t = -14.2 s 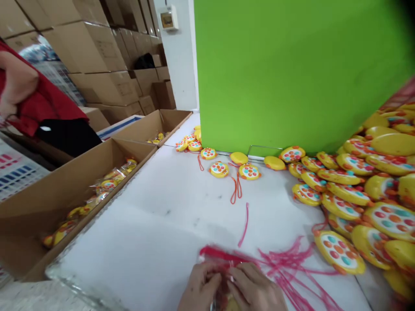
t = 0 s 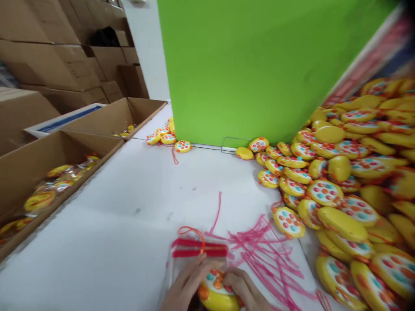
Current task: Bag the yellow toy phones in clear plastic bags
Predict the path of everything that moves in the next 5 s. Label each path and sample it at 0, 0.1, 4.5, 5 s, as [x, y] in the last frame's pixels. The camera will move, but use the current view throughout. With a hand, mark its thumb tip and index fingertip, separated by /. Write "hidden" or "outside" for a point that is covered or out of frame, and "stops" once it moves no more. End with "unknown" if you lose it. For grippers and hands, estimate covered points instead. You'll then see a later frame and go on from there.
yellow toy phone: [219, 290] [225, 296] hidden hidden
left hand: [199, 299]/[210, 267] [207, 301]/[221, 274] unknown

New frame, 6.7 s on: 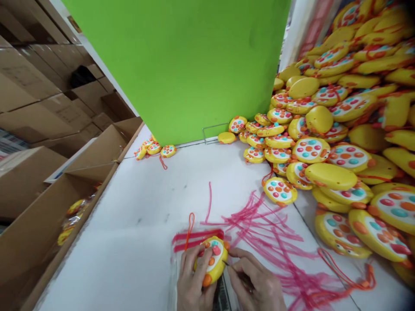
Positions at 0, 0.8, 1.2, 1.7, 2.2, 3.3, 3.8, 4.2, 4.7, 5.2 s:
yellow toy phone: [211, 260] [210, 259] [210, 260] [208, 258] [207, 256] hidden hidden [190, 287] [191, 288] [199, 286]
clear plastic bag: [217, 289] [217, 289] [217, 289] [217, 289] [217, 289] [193, 280] [171, 282] [180, 278] [180, 280] [192, 274]
right hand: [233, 270]/[232, 283] [231, 268]/[229, 279] [232, 267]/[231, 279] outside [220, 262]/[205, 242] unknown

